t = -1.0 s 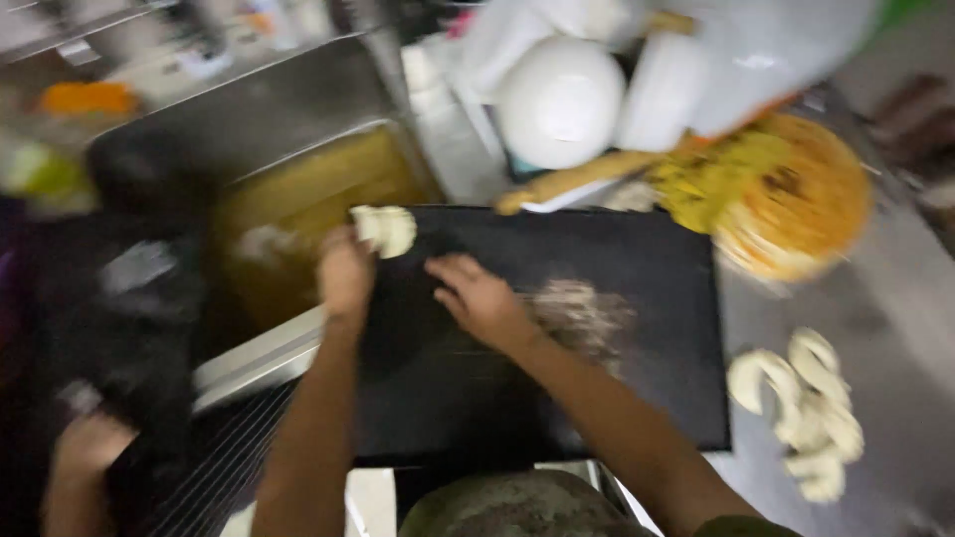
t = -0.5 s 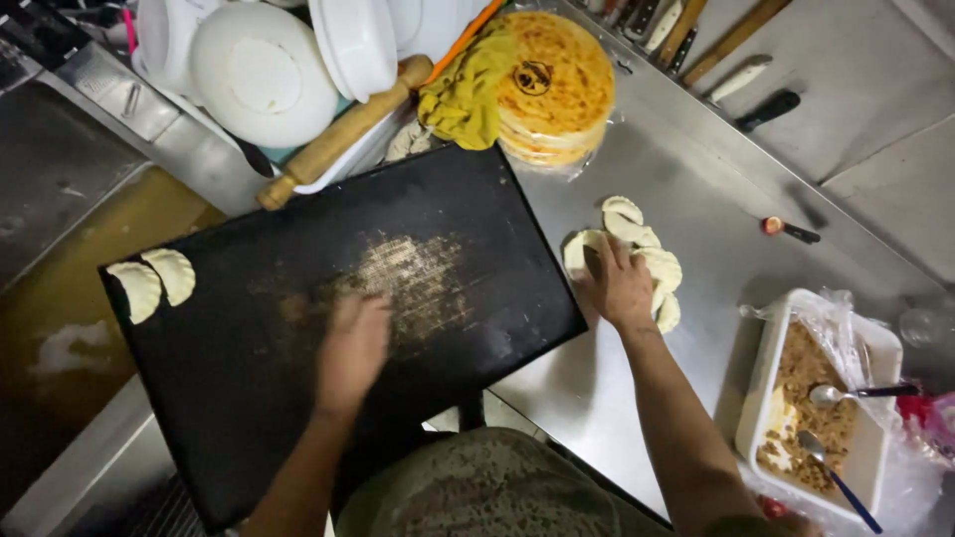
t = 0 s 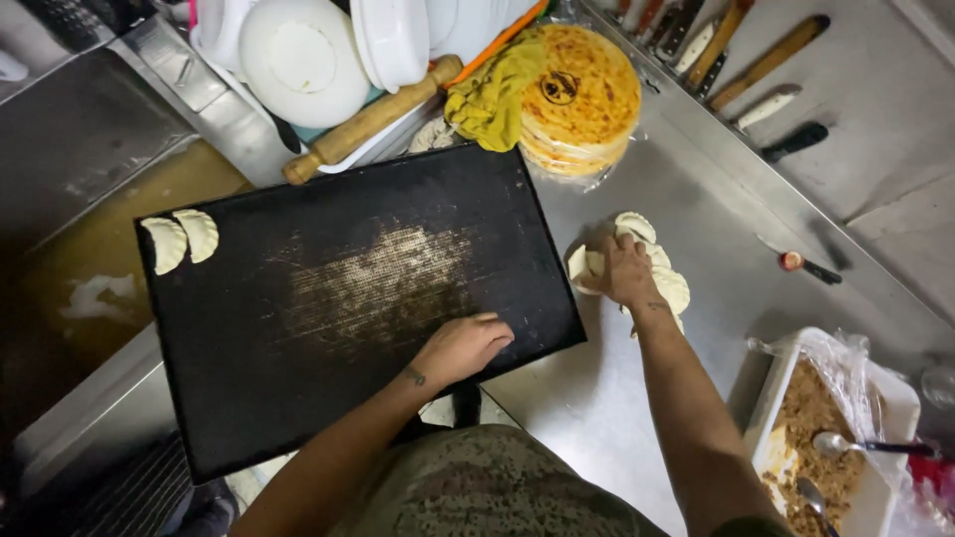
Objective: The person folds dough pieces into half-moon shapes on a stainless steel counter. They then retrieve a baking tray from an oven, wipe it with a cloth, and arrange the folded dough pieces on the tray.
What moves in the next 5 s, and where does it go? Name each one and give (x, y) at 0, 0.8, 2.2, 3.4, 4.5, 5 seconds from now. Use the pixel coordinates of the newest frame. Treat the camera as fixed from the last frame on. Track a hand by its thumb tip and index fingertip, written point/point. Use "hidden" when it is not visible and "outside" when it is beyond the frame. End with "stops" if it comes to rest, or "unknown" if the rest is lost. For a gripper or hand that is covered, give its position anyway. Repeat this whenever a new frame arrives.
half-moon dough piece: (582, 268) (561, 246) (213, 219) (234, 229) stops
half-moon dough piece: hidden hidden hidden hidden (346, 265) (292, 221)
half-moon dough piece: hidden hidden hidden hidden (383, 251) (326, 210)
left hand: (510, 342)/(505, 344) (468, 303)/(478, 287) (234, 256)/(222, 235) (468, 310)/(472, 303) (371, 273)/(368, 275) (319, 237)/(287, 222)
right hand: (578, 282)/(604, 251) (554, 262)/(573, 240) (264, 229)/(262, 197) (617, 313)/(628, 276) (380, 256)/(373, 214) (337, 216)/(330, 181)

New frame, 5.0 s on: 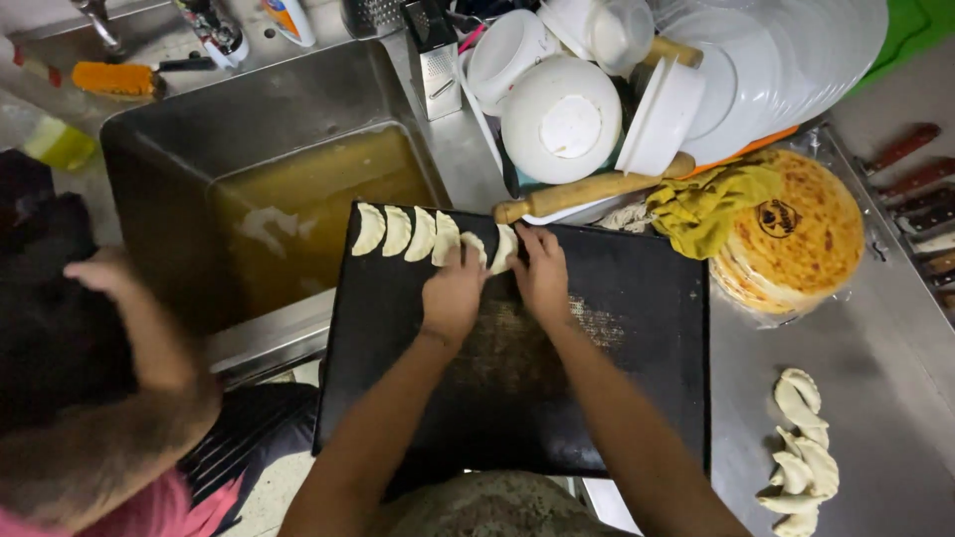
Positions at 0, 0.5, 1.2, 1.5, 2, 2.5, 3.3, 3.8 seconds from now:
half-moon dough piece: (797, 524) (797, 524) (797, 524) (796, 516) (793, 504) (756, 523) (509, 375) (480, 382)
half-moon dough piece: (786, 503) (786, 503) (786, 503) (786, 501) (785, 499) (784, 496) (558, 327) (524, 269)
left hand: (490, 270)/(468, 247) (468, 257)/(481, 246) (491, 286)/(506, 265) (524, 387)/(538, 372) (596, 452)/(608, 446) (633, 464)/(635, 461) (511, 382)/(503, 357) (483, 392)/(482, 369)
right hand: (510, 256)/(519, 223) (501, 271)/(504, 226) (543, 311)/(551, 276) (761, 451)/(834, 456) (766, 514)/(805, 486) (769, 506)/(793, 500) (558, 337)/(563, 316) (524, 265)/(518, 260)

